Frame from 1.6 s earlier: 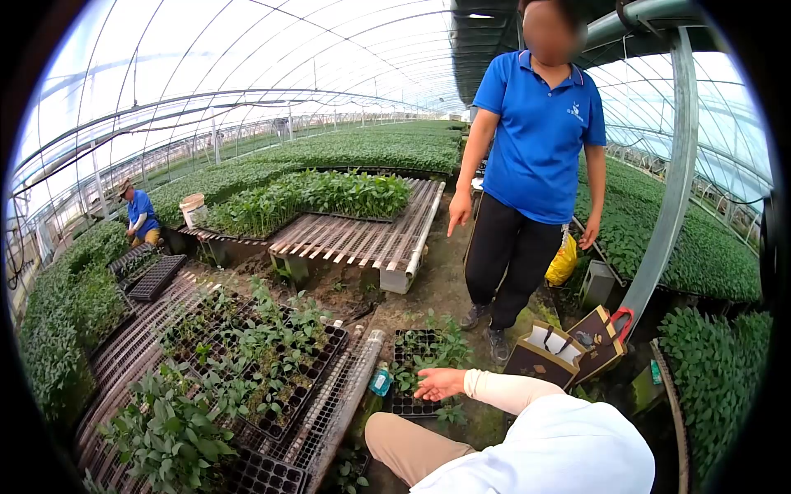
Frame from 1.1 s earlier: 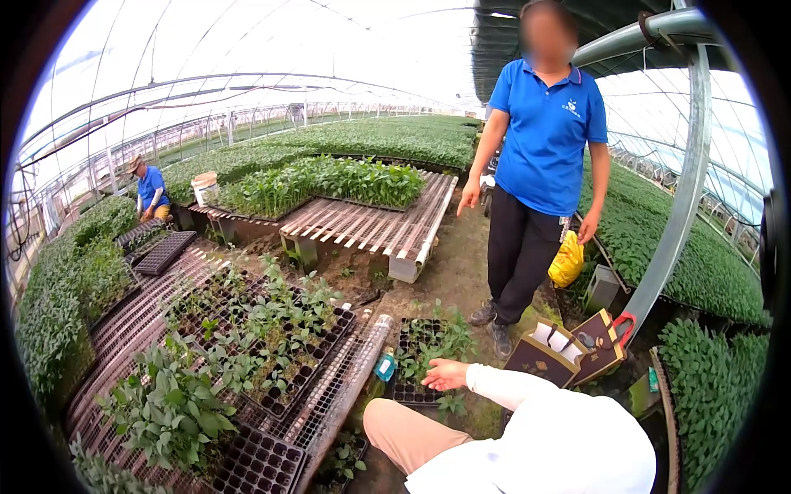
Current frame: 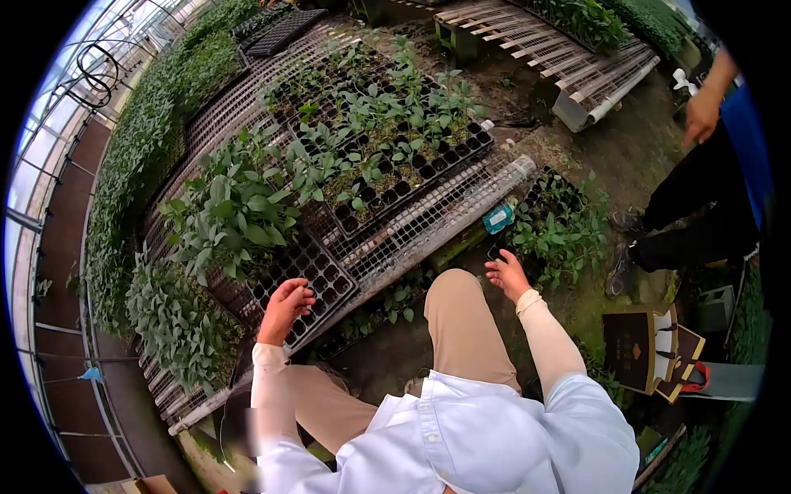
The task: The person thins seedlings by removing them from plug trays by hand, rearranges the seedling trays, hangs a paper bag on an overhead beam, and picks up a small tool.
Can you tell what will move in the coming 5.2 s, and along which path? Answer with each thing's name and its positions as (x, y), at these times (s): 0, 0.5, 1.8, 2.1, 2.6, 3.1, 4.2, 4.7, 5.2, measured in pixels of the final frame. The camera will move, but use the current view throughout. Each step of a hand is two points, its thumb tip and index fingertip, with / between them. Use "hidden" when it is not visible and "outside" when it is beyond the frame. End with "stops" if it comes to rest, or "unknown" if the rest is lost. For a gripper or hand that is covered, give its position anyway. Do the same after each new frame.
tray with scattered small seedlings: (395, 154) (401, 162) (347, 125) stops
stack of empty black plug trays: hidden hidden (270, 482) (270, 482) (270, 482) (270, 482) outside outside outside
left hand: (303, 287)/(307, 281) (345, 225)/(340, 226) (262, 189)/(256, 182) (158, 256)/(154, 243) (230, 310)/(229, 305) (208, 348)/(206, 346) outside outside outside
right hand: (497, 259)/(500, 250) (463, 159)/(474, 157) (420, 175)/(418, 157) (396, 216)/(381, 199) (340, 259)/(322, 250) (331, 279)/(316, 269) (310, 298)/(299, 287) (327, 322)/(318, 311) (225, 385)/(205, 364)

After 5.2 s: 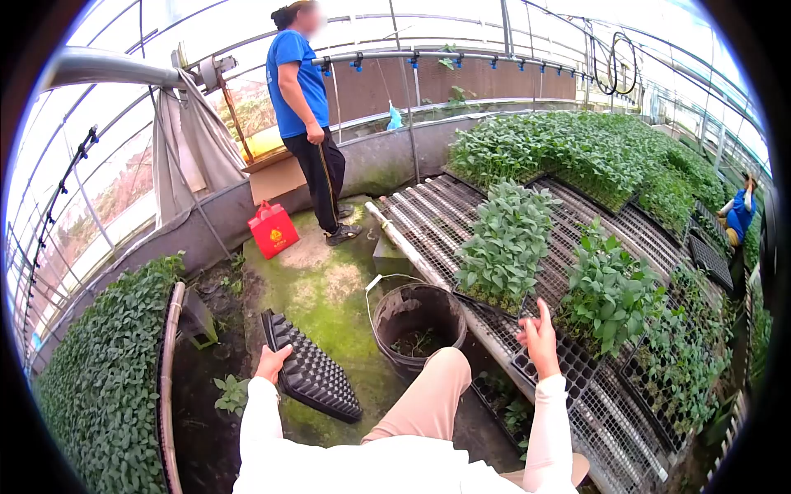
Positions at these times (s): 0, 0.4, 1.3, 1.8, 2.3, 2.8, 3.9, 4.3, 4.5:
stack of empty black plug trays: (311, 370) (307, 371) (308, 371) (302, 370) (251, 387) (231, 384) (324, 314) (302, 311) (297, 312)
dark bucket with wire handle: (418, 327) (418, 327) (418, 327) (418, 327) (418, 327) (418, 327) (418, 327) (394, 304) (350, 272)
left hand: (289, 346)/(279, 343) (279, 349)/(272, 347) (280, 349)/(272, 346) (274, 354)/(271, 349) (240, 388)/(235, 381) (235, 396)/(226, 385) (314, 309)/(305, 306) (309, 306)/(297, 306) (297, 307)/(288, 308)
right hand: (530, 323)/(541, 302) (512, 309)/(525, 292) (518, 319)/(530, 301) (510, 329)/(519, 314) (509, 341)/(519, 326) (518, 354)/(531, 338) (374, 285)/(381, 286) (370, 268)/(374, 268) (331, 230)/(333, 230)

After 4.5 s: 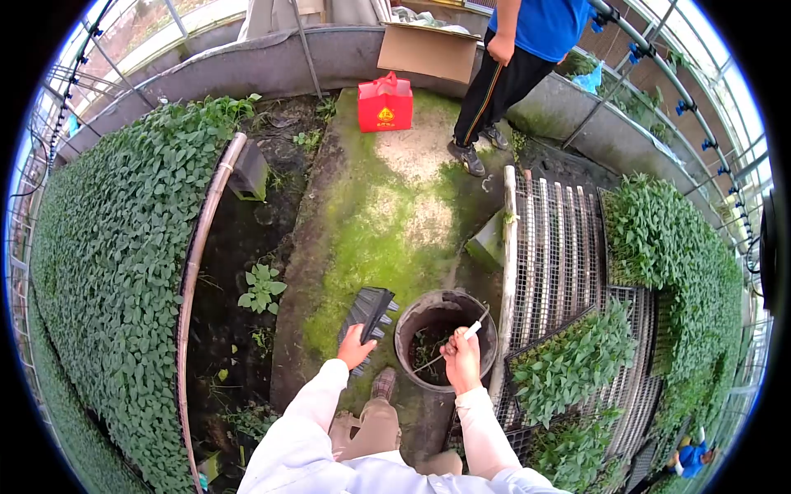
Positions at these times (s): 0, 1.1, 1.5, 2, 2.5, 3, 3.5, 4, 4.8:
stack of empty black plug trays: (368, 321) (229, 250) (215, 171) (229, 102) (259, 72) (267, 30) outside (283, 21) (298, 64)
dark bucket with wire handle: (445, 340) (317, 155) (297, 117) (281, 103) (280, 97) (296, 148) stops
left hand: (373, 342)/(362, 325) (260, 322)/(250, 314) (238, 247)/(233, 245) (242, 163)/(237, 162) (261, 117)/(258, 118) (254, 75)/(254, 74) (254, 42)/(252, 39) (278, 66)/(278, 59) (287, 124)/(292, 119)
right hand: (460, 332)/(461, 333) (297, 120)/(300, 121) (281, 84)/(282, 85) (271, 79)/(271, 81) (265, 74)/(266, 74) (323, 109)/(324, 111) (352, 125)/(354, 129) (363, 147)/(364, 150) (383, 166)/(387, 169)

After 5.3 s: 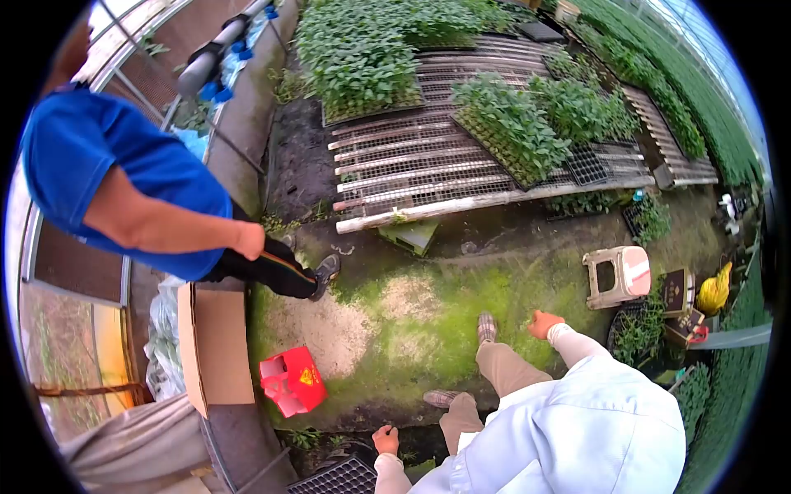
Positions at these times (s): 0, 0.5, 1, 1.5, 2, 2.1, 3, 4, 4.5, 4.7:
tray full of dense seedlings: (507, 130) (507, 130) (507, 130) (512, 121) (513, 91) stops
half-empty tray with tall seedlings: (575, 123) (575, 123) (575, 123) (575, 123) (575, 123) (575, 123) (578, 102) stops
pale pink plastic stool: (618, 275) (618, 275) (618, 275) (618, 275) (618, 275) (618, 275) (618, 275) (618, 275) (582, 306) (545, 341)
left hand: (396, 428)/(389, 427) (430, 286)/(428, 287) (484, 161)/(477, 161) (486, 120)/(484, 123) (495, 125)/(496, 128) (523, 142)/(525, 144) (554, 112)/(547, 109) (535, 199)/(533, 200) (581, 211)/(579, 213) (605, 225)/(602, 227)
right hand: (532, 325)/(534, 322) (566, 272)/(566, 274) (559, 189)/(557, 191) (541, 159)/(541, 158) (579, 168)/(582, 167) (590, 183)/(594, 184) (578, 141)/(578, 144) (617, 282)/(613, 279) (604, 336)/(605, 328) (577, 370)/(571, 369)

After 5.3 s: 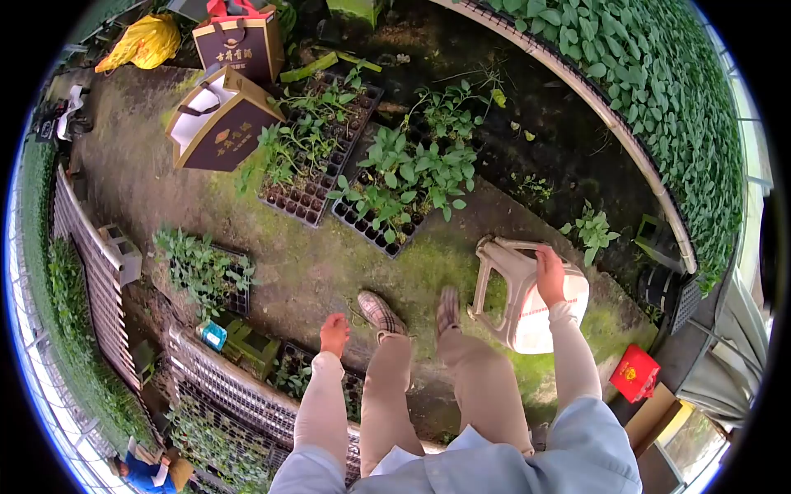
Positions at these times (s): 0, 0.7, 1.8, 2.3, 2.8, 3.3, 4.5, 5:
pale pink plastic stool: (531, 294) (523, 330) (523, 330) (523, 330) (523, 330) (523, 330) hidden hidden
tray with broad-leaved seedlings: (408, 173) (419, 158) (473, 125) stops
tray with thin straggly seedlings: (315, 146) (315, 146) (315, 146) (318, 133) (338, 80) (318, 63) (318, 63) hidden
brown paper bag with white lining: (222, 123) (222, 123) (222, 123) (222, 123) (222, 123) (222, 123) (139, 90) outside
left hand: (343, 318)/(345, 314) (357, 227)/(349, 227) (352, 158)/(347, 152) (304, 205)/(300, 204) (326, 130)/(317, 129) (288, 324)/(288, 323) (229, 299)/(229, 295) (181, 239)/(184, 236)
right hand: (541, 255)/(541, 246) (471, 129)/(472, 124) (484, 180)/(481, 178) (375, 82)/(378, 84) (428, 71)/(434, 70) (237, 101)/(235, 86) (121, 37)/(125, 36) unknown

